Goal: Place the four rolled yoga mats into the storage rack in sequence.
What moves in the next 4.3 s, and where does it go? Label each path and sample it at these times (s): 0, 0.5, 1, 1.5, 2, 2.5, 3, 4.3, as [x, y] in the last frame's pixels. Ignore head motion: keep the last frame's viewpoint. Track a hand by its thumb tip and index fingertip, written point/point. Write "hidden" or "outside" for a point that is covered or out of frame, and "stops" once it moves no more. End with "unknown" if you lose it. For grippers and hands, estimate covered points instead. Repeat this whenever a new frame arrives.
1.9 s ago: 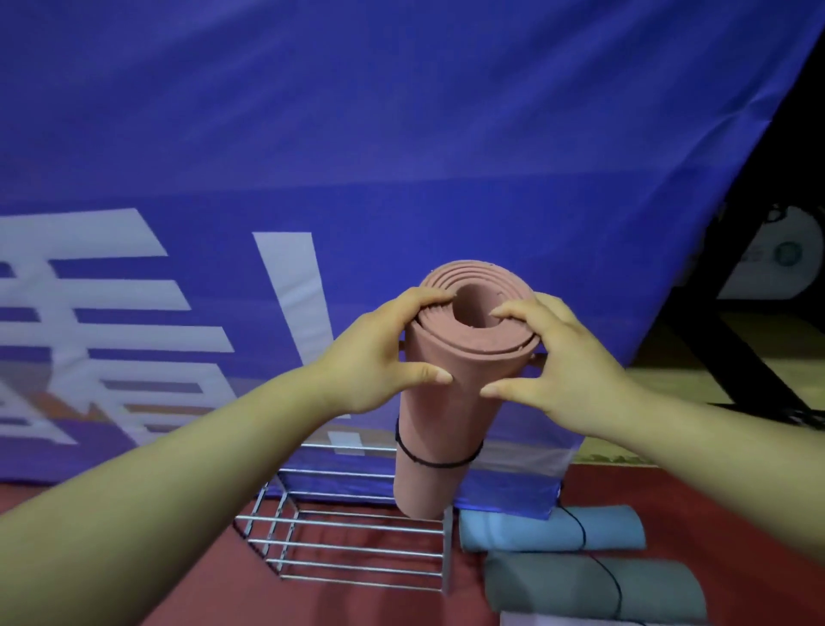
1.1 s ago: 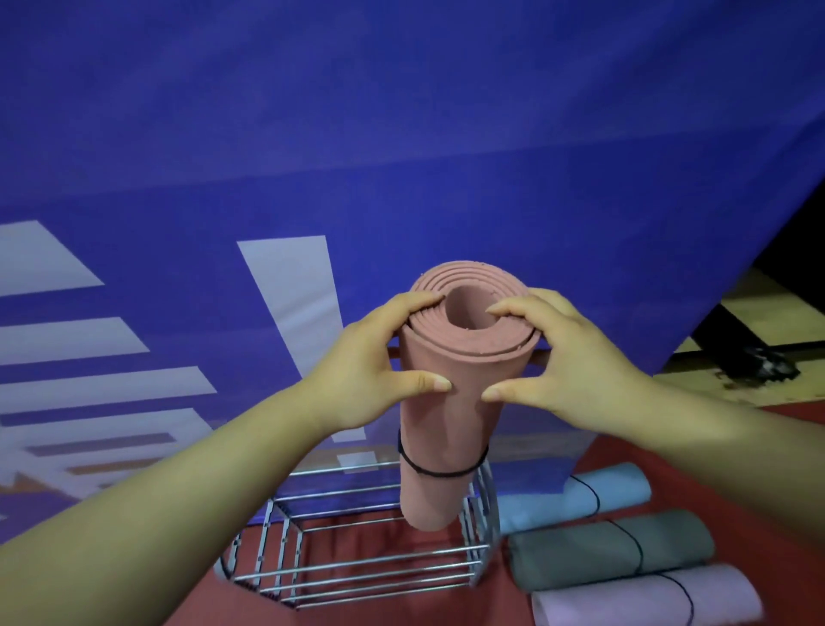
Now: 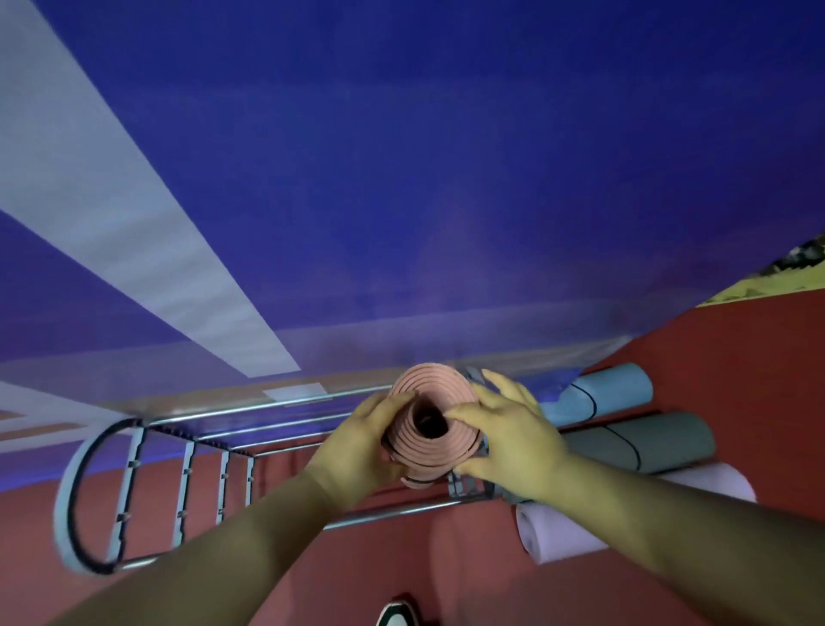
pink rolled yoga mat: [432, 423] [444, 435] [422, 447] stops
lavender rolled yoga mat: [638, 510] [638, 510] [638, 510] [638, 510] [638, 510] [638, 510] [695, 498] hidden
left hand: [407, 476]/[414, 396] [426, 482]/[429, 416] [580, 487]/[566, 410] outside/[819, 457] outside/[822, 443] [762, 509]/[735, 456] [732, 507]/[724, 450] unknown
right hand: [456, 481]/[444, 418] [470, 470]/[456, 422] [635, 497]/[627, 441] outside outside [765, 499]/[780, 480] [744, 492]/[758, 468] unknown

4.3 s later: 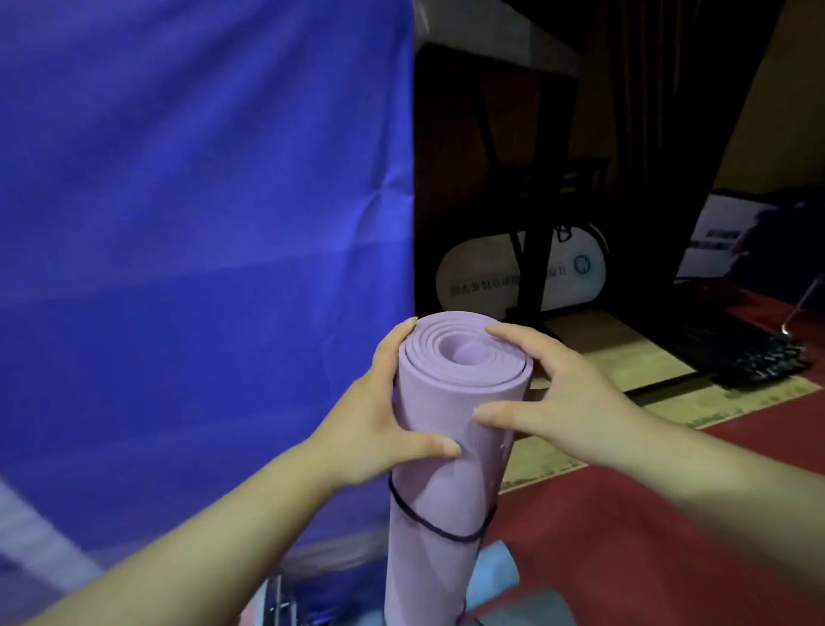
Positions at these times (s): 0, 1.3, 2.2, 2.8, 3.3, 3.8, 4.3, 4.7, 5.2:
lavender rolled yoga mat: [445, 471] outside [1, 582] [75, 599] outside outside outside outside outside
left hand: [457, 448]/[415, 315] outside outside outside/[80, 556] outside/[125, 599] outside/[141, 608] outside/[129, 608] outside/[182, 556] [357, 599]/[375, 531]
right hand: [480, 422]/[484, 324] outside [10, 601]/[27, 510] outside/[100, 547] outside/[147, 581] outside/[174, 593] outside/[177, 585] [190, 618]/[230, 550] [424, 613]/[448, 552]

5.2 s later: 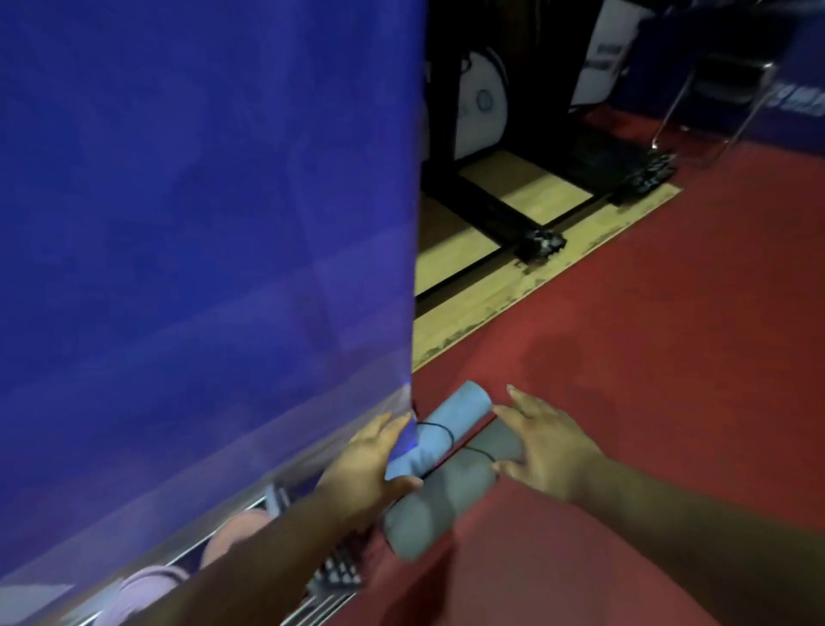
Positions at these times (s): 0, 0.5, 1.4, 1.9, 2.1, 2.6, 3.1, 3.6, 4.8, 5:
gray-green rolled yoga mat: [458, 487] [458, 487] [510, 446] [520, 421] [533, 384] [584, 225] [655, 170] [602, 448] hidden hidden
left hand: [427, 480]/[403, 408] [527, 399]/[499, 356] [536, 435]/[522, 397] [547, 409]/[532, 364] [553, 368]/[532, 319] [588, 214]/[542, 124] [646, 135]/outside [630, 391]/[449, 156] unknown
right hand: [493, 463]/[493, 400] [579, 390]/[576, 350] [555, 419]/[553, 395] [561, 391]/[560, 374] [568, 346]/[561, 327] [612, 169]/[589, 124] [701, 63]/outside [711, 262]/[595, 47] unknown

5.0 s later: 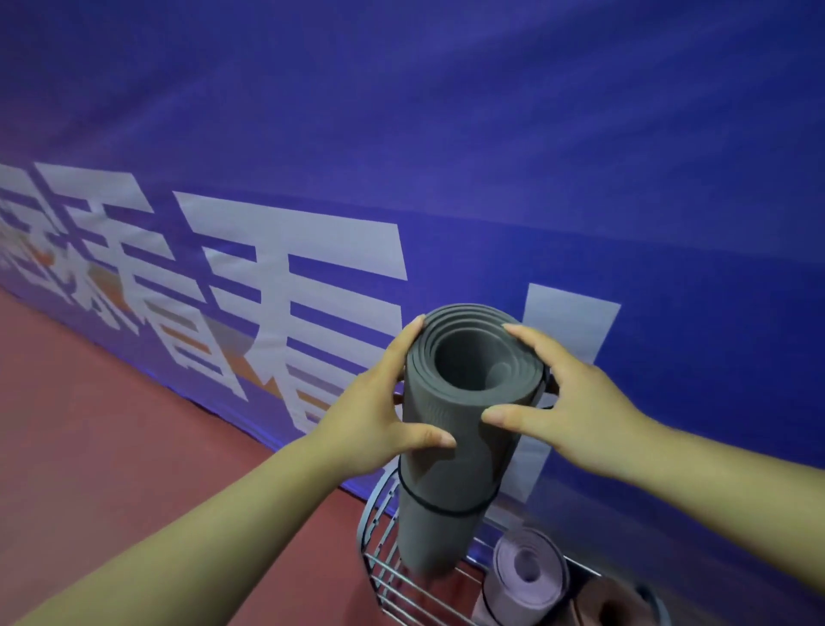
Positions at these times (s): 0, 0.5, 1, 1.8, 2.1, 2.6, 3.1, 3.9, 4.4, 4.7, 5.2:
gray-green rolled yoga mat: [455, 443] [438, 457] [461, 497] [465, 533] [466, 546] [469, 540] [453, 521] stops
left hand: [457, 439]/[422, 312] [421, 466]/[429, 369] [431, 515]/[448, 443] [440, 550]/[458, 489] [440, 559]/[457, 502] [454, 553]/[462, 498] [513, 568]/[528, 516] outside outside outside outside
right hand: [491, 417]/[501, 321] [439, 459]/[472, 385] [451, 518]/[480, 450] [459, 564]/[482, 492] [464, 567]/[491, 509] [478, 559]/[500, 512] [569, 607]/[600, 561] outside outside outside outside

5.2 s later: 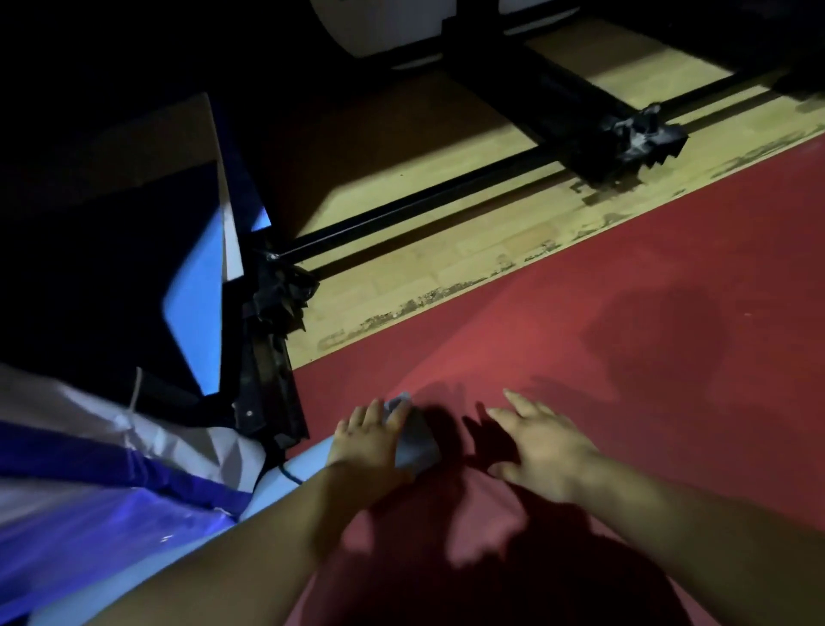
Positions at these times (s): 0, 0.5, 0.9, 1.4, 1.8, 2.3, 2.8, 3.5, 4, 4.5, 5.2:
light blue rolled yoga mat: [271, 503] [299, 490] [325, 485] [407, 460] [490, 377] hidden hidden hidden hidden hidden hidden
left hand: [413, 471]/[405, 395] [411, 471]/[401, 393] [400, 477]/[413, 384] [492, 426]/[485, 323] [576, 307]/[549, 167] unknown
right hand: [488, 467]/[486, 400] [482, 448]/[486, 387] [489, 404]/[496, 340] [534, 398]/[541, 346] [636, 239]/[624, 204] unknown

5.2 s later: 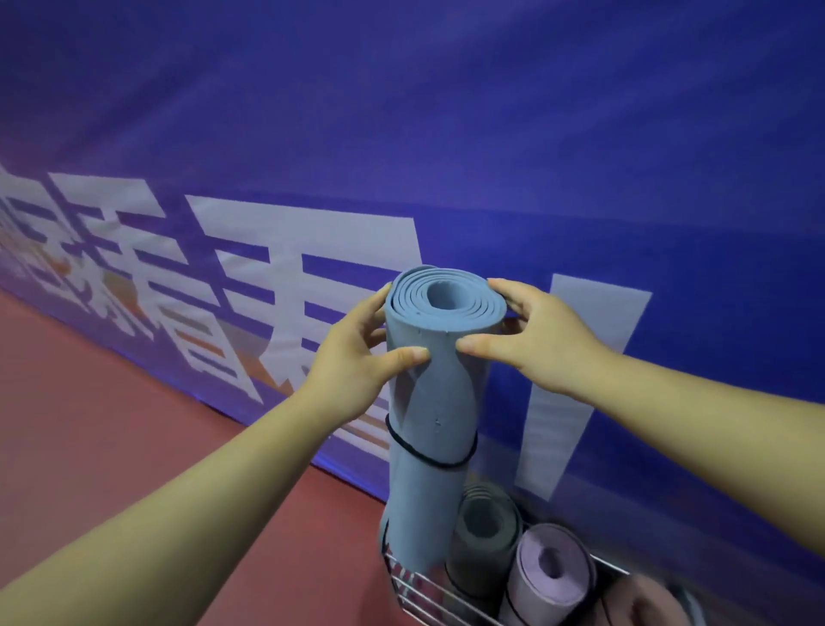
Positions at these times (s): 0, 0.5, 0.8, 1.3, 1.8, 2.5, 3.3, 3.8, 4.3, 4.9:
light blue rolled yoga mat: [433, 423] [386, 402] [376, 419] [396, 438] [407, 429] [410, 444] [416, 460] [405, 463] [415, 482] [427, 499]
left hand: [430, 353]/[400, 284] [389, 373]/[379, 313] [378, 411]/[383, 340] [393, 451]/[400, 372] [402, 448]/[414, 379] [402, 470]/[412, 403] [401, 484]/[409, 433] [389, 491]/[395, 443] [401, 510]/[406, 462] [419, 519]/[415, 467]
right hand: [457, 345]/[470, 292] [401, 370]/[433, 313] [387, 408]/[412, 342] [409, 452]/[436, 379] [414, 450]/[433, 377] [414, 477]/[435, 403] [419, 479]/[432, 418] [409, 481]/[417, 422] [421, 510]/[427, 455] [425, 532]/[444, 478]

